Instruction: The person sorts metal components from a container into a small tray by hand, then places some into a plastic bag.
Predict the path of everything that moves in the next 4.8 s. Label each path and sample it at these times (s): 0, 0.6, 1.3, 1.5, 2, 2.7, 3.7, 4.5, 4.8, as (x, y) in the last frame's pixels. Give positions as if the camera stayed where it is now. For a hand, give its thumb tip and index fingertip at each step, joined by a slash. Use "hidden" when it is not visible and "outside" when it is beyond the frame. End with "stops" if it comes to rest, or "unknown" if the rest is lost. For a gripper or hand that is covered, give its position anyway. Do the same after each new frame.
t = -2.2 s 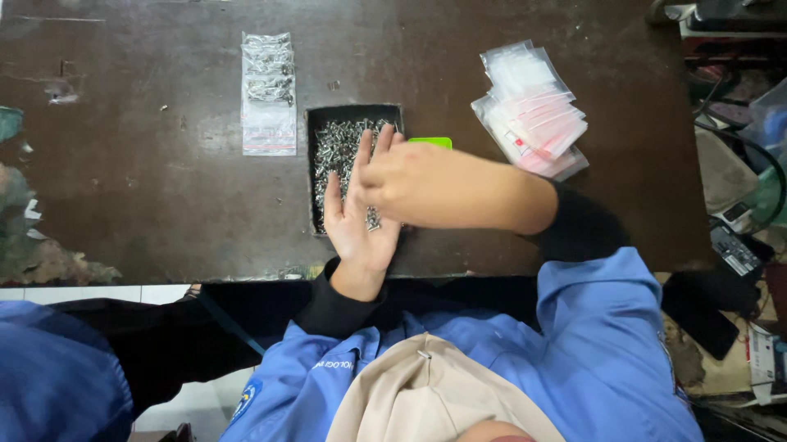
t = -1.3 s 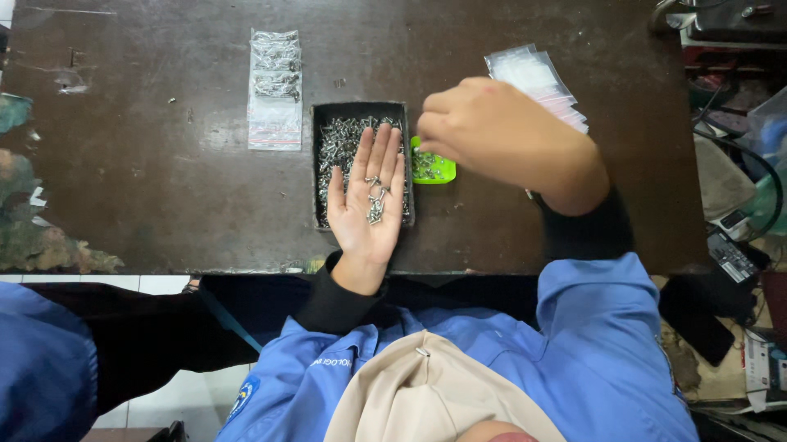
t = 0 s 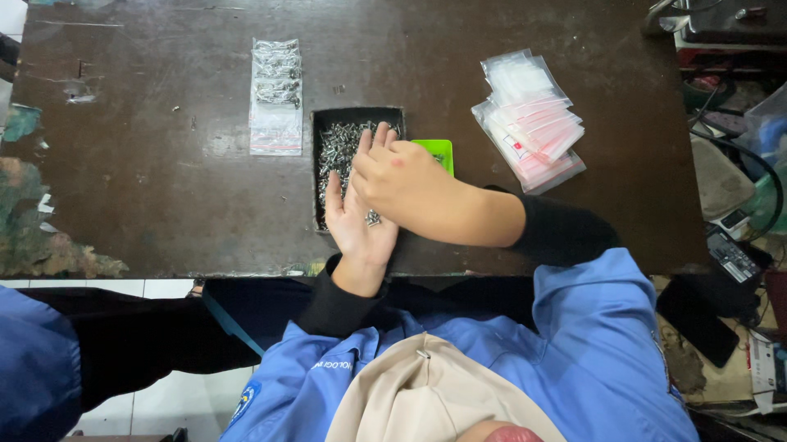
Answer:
left hand: (329, 167)/(361, 135) (339, 170)/(366, 130) (383, 192)/(348, 131) (350, 179)/(353, 132) (323, 179)/(348, 135) (332, 176)/(353, 138) (338, 172)/(362, 135) (333, 177)/(359, 136) (331, 176)/(357, 135)
right hand: (365, 175)/(363, 170) (398, 184)/(382, 180) (431, 130)/(436, 119) (420, 135)/(430, 136) (371, 200)/(367, 203) (372, 211)/(368, 208) (396, 181)/(393, 183) (386, 190)/(384, 186) (394, 174)/(401, 167)

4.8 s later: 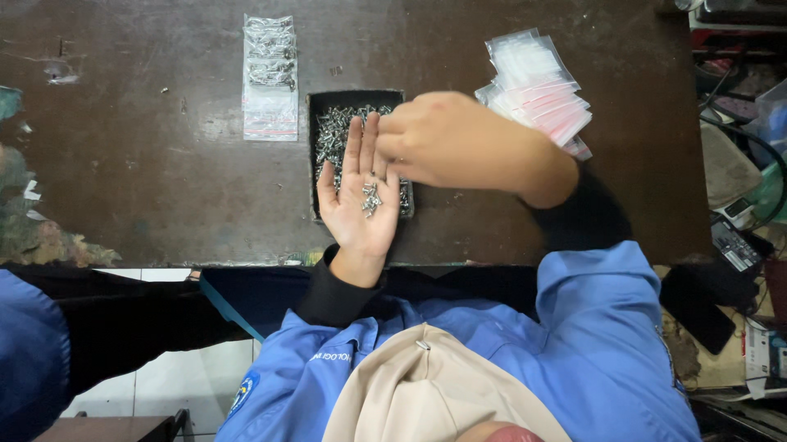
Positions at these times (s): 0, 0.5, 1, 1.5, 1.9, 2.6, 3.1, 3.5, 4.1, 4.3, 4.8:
right hand: (393, 163)/(401, 155) (449, 119)/(470, 123) (434, 128)/(456, 128) (392, 162)/(403, 161) (376, 187)/(377, 188) (388, 172)/(390, 169) (433, 138)/(439, 131) (403, 163)/(406, 150) (388, 183)/(377, 167) (404, 164)/(391, 143) (416, 147)/(414, 129)

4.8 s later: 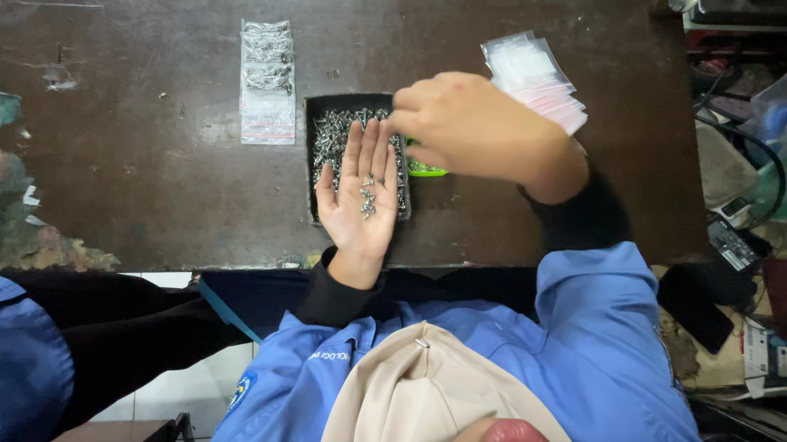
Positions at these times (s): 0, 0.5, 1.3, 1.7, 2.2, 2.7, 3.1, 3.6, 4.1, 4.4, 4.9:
right hand: (411, 150)/(408, 132) (367, 191)/(366, 199) (402, 167)/(408, 151) (425, 143)/(434, 129) (356, 179)/(353, 187) (373, 174)/(374, 188) (388, 164)/(390, 175) (417, 129)/(446, 119) (399, 140)/(448, 125) (394, 155)/(414, 151) (378, 186)/(371, 181)

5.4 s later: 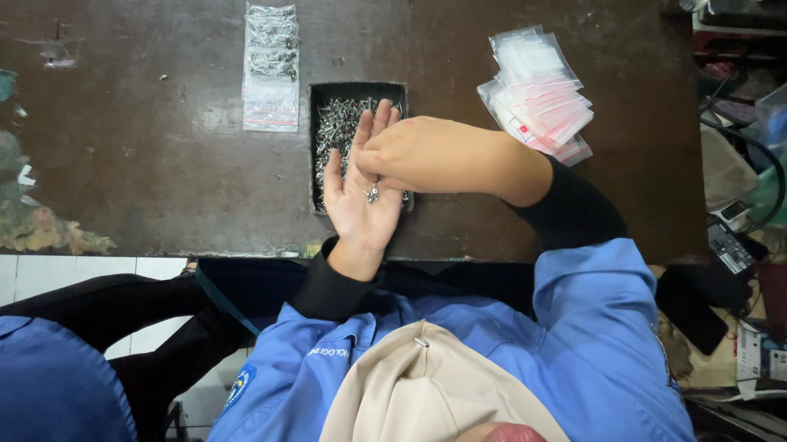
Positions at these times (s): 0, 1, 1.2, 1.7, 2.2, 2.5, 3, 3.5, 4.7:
left hand: (336, 152)/(367, 112) (337, 151)/(367, 113) (337, 151)/(367, 113) (334, 153)/(364, 112) (335, 151)/(367, 113) (333, 151)/(365, 112) (330, 155)/(360, 116) (336, 151)/(359, 113) (386, 133)/(410, 168)
right hand: (389, 185)/(379, 169) (407, 105)/(426, 99) (385, 158)/(383, 162) (367, 151)/(372, 163) (369, 172)/(372, 183) (373, 171)/(374, 180) (384, 171)/(381, 177) (372, 166)/(372, 159) (571, 68)/(565, 56)

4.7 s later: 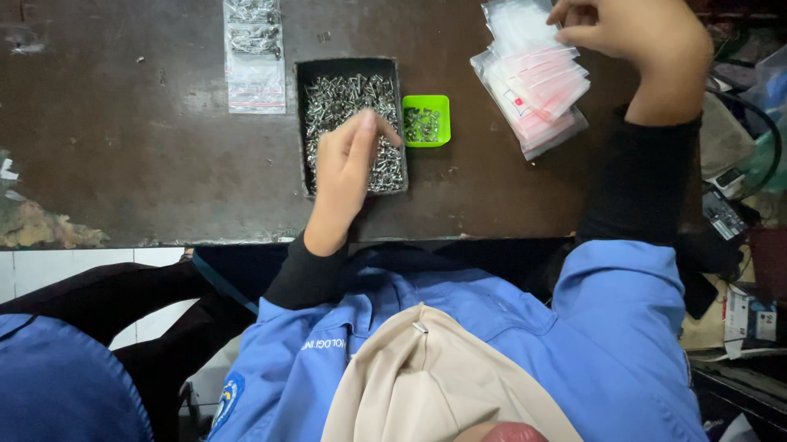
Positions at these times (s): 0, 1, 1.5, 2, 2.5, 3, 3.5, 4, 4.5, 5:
small clear zip bag: (521, 27) (505, 30) (386, 105) (388, 75) (380, 80) (402, 77) (408, 68) (382, 75) (388, 82) (394, 90)
left hand: (370, 115)/(397, 150) (403, 126)/(406, 101) (407, 103)/(390, 107) (405, 113)/(390, 109) (406, 120)/(389, 126) (408, 124)/(398, 120) (404, 120)/(393, 124) (406, 119)/(388, 124) (408, 117)/(400, 122) (406, 117)/(400, 121)
right hand: (561, 38)/(555, 24) (524, 23)/(518, 29) (412, 105)/(404, 96) (421, 90)/(427, 88) (405, 116)/(413, 119) (402, 121)/(415, 123) (404, 121)/(417, 120) (403, 124)/(406, 101) (404, 126)/(408, 105) (409, 120)/(408, 109)

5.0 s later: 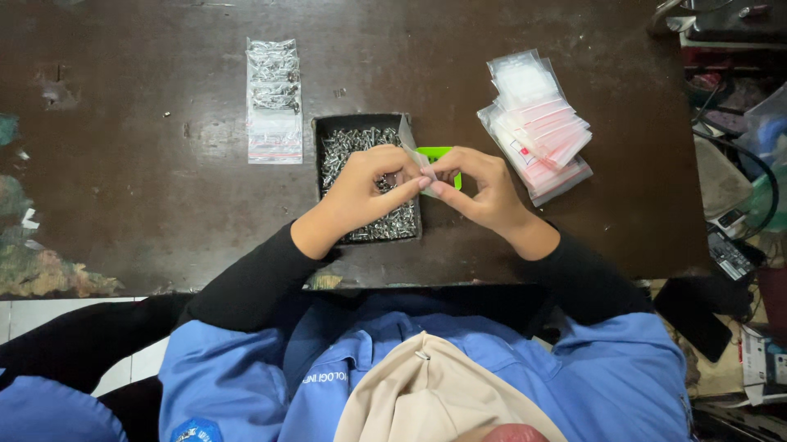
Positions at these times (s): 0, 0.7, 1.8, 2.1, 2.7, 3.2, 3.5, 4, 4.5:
small clear zip bag: (416, 157) (416, 166) (419, 171) (421, 170) (420, 171) (420, 166) (413, 155) (433, 164) (431, 161)
left hand: (428, 183)/(422, 187) (430, 190)/(410, 199) (432, 193)/(421, 195) (433, 195)/(424, 194) (433, 194)/(424, 192) (433, 181)/(425, 185) (424, 189)/(406, 195) (423, 206)/(405, 205) (426, 207)/(403, 206)
right hand: (429, 184)/(427, 173) (423, 195)/(425, 192) (422, 204)/(425, 191) (423, 205)/(430, 190) (427, 202)/(429, 187) (429, 187)/(425, 154) (428, 184)/(424, 178) (441, 184)/(432, 189) (432, 182)/(417, 178)

